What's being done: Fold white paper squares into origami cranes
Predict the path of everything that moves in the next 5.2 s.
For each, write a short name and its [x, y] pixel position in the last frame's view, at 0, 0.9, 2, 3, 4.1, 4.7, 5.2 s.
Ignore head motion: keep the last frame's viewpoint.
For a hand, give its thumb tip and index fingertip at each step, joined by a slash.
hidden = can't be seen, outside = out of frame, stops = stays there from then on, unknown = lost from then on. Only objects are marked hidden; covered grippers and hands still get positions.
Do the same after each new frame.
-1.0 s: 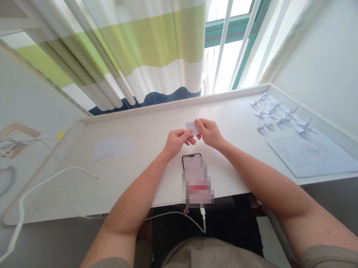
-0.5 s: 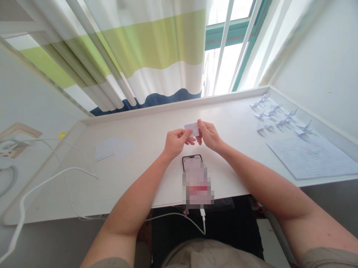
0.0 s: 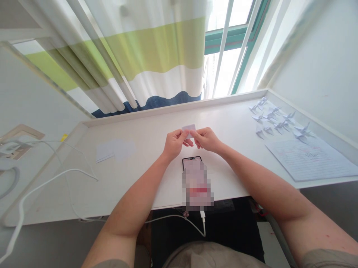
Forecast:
small folded white paper: [189, 131] [191, 138] [192, 135] [188, 137] stops
left hand: [190, 129]/[188, 139] [193, 132]/[189, 132] [198, 137]/[197, 139] [187, 130]/[183, 142] [185, 143]/[187, 143] [184, 141]/[187, 141] [183, 143]/[185, 144]
right hand: [189, 130]/[196, 145] [189, 131]/[191, 134] [192, 128]/[193, 133] [190, 141]/[183, 136] [191, 145]/[187, 146] [190, 140]/[189, 143] [190, 139]/[188, 140]

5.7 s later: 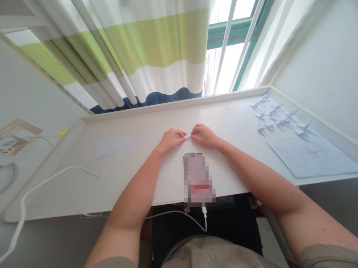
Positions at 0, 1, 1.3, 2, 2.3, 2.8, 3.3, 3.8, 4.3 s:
small folded white paper: [189, 137] [189, 138] [190, 136] [189, 127] [189, 126] [190, 126] [195, 134] stops
left hand: [184, 139]/[185, 141] [185, 138]/[188, 134] [185, 139]/[185, 132] [194, 130]/[191, 132] [195, 128]/[194, 132] [198, 128]/[195, 130] [197, 135]/[193, 141] [195, 132]/[193, 139] [191, 127]/[194, 136]
right hand: [192, 136]/[191, 139] [191, 136]/[192, 133] [194, 131]/[191, 134] [190, 128]/[191, 124] [191, 127]/[192, 124] [191, 124]/[192, 126] [191, 130]/[189, 128] [191, 130]/[187, 127] [191, 127]/[192, 130]

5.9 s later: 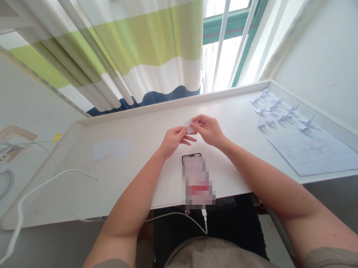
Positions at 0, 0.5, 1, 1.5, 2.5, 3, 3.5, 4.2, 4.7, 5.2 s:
left hand: [192, 127]/[194, 132] [193, 130]/[191, 134] [195, 130]/[192, 133] [195, 128]/[192, 133] [198, 131]/[195, 135] [196, 128]/[192, 134] [198, 129]/[194, 136] [199, 128]/[194, 135] [196, 127]/[192, 132] [197, 128]/[183, 129]
right hand: [188, 123]/[191, 125] [188, 123]/[190, 125] [190, 122]/[192, 123] [187, 126]/[192, 115] [188, 124]/[190, 128] [195, 115]/[193, 126] [187, 124]/[192, 132] [187, 122]/[192, 131] [190, 119]/[192, 130] [187, 122]/[193, 130]

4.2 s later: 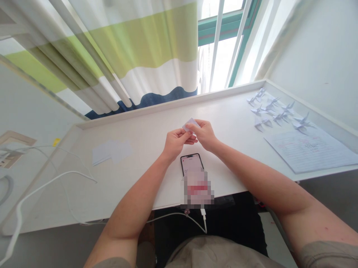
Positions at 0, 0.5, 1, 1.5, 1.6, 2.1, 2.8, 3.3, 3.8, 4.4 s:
left hand: [196, 130]/[192, 136] [193, 128]/[189, 133] [194, 130]/[180, 131] [186, 129]/[183, 127] [187, 131]/[186, 125] [183, 130]/[187, 125] [187, 128]/[188, 133] [188, 128]/[189, 132] [188, 127]/[190, 132] [191, 129]/[190, 133]
right hand: [184, 124]/[190, 132] [187, 121]/[189, 131] [185, 124]/[191, 131] [185, 124]/[192, 129] [185, 124]/[192, 129] [187, 121]/[188, 123] [188, 122]/[193, 120] [189, 121]/[194, 119] [188, 122]/[194, 120] [185, 126]/[190, 128]

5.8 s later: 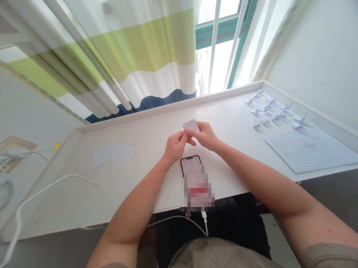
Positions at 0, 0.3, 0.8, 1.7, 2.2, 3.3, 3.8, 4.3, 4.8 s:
small folded white paper: [191, 127] [192, 128] [185, 125] [188, 131] [188, 134] [189, 131] [189, 130] [190, 132] [191, 133]
left hand: [191, 130]/[192, 139] [193, 133]/[190, 144] [185, 130]/[183, 133] [188, 131]/[191, 132] [185, 128]/[190, 132] [186, 128]/[189, 130] [187, 127]/[192, 132] [192, 132]/[194, 138] [192, 133]/[196, 140]
right hand: [184, 129]/[190, 135] [187, 123]/[193, 134] [185, 126]/[190, 129] [187, 129]/[184, 125] [187, 129]/[186, 131] [186, 126]/[188, 128] [188, 123]/[189, 131] [186, 129]/[186, 133] [186, 131]/[186, 134]

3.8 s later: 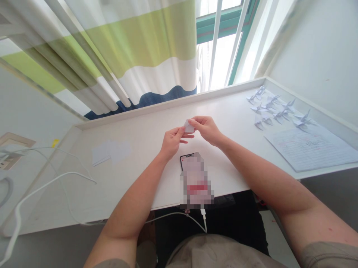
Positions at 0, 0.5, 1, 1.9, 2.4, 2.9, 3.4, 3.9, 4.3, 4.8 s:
left hand: [187, 124]/[191, 129] [191, 129]/[194, 136] [192, 130]/[196, 137] [184, 124]/[187, 129] [183, 123]/[185, 127] [182, 122]/[182, 130] stops
right hand: [187, 119]/[188, 128] [185, 126]/[185, 130] [186, 128]/[186, 131] [186, 129]/[183, 131] [183, 125]/[185, 127] [181, 126]/[184, 127] [183, 122]/[187, 125] [185, 123]/[189, 119] [184, 124]/[189, 117] [183, 123]/[184, 118]

